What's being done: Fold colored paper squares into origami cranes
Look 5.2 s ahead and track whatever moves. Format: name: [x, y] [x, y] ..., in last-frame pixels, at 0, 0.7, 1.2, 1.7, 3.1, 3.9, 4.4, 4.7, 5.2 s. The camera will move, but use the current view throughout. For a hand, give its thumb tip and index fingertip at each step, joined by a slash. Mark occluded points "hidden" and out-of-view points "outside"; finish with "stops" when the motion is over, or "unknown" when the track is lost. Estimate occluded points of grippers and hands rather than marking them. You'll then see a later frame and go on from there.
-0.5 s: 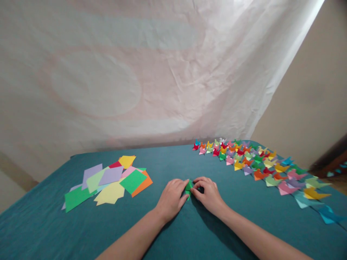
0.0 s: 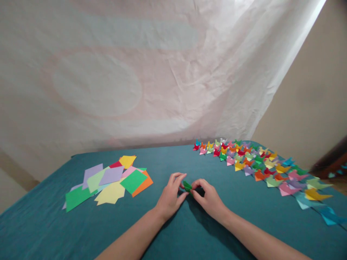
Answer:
left hand: [186, 194]/[189, 176] [188, 189]/[189, 189] [189, 194]/[190, 190] [187, 193]/[189, 194] [188, 189]/[187, 191] stops
right hand: [194, 191]/[193, 190] [192, 193]/[191, 193] [196, 193]/[194, 196] [194, 193]/[193, 198] [194, 190]/[193, 191] [193, 189]/[194, 191] [193, 189]/[193, 191] [193, 189]/[193, 191] [197, 194]/[189, 193]

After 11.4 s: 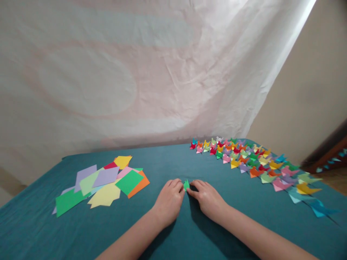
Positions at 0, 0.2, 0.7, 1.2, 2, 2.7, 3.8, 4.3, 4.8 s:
left hand: [183, 196]/[186, 194] [180, 195]/[184, 194] [184, 191]/[184, 185] [184, 188]/[184, 186] [184, 186]/[186, 187] [186, 187]/[187, 187] [185, 187]/[185, 188] [186, 187]/[189, 187] [187, 187]/[188, 189]
right hand: [194, 195]/[186, 192] [194, 194]/[185, 191] [193, 188]/[190, 182] [191, 188]/[188, 183] [190, 185]/[189, 190] [191, 186]/[190, 188] [190, 186]/[186, 185] stops

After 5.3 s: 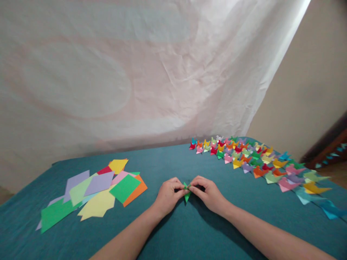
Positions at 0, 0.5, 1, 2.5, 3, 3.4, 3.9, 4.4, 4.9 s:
left hand: [189, 190]/[188, 196] [188, 189]/[187, 195] [188, 191]/[186, 196] [190, 191]/[187, 195] [187, 188]/[186, 192] [187, 188]/[187, 192] [186, 185]/[185, 188] [186, 185]/[186, 189] [187, 185]/[189, 189]

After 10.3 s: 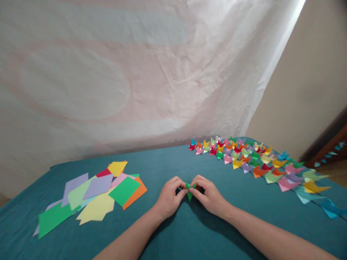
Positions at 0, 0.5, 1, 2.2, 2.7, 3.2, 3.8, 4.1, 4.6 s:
left hand: [188, 190]/[188, 193] [187, 187]/[188, 188] [185, 185]/[187, 185] [187, 192]/[188, 192] [187, 192]/[187, 193] [187, 194]/[189, 189] [189, 195]/[188, 190] [188, 196]/[188, 195] [189, 192]/[186, 196]
right hand: [191, 189]/[191, 192] [191, 186]/[190, 189] [191, 188]/[190, 190] [192, 192]/[190, 191] [192, 203]/[191, 190] [193, 202]/[191, 188] [195, 188]/[193, 189] [193, 192]/[189, 192] [198, 193]/[190, 186]

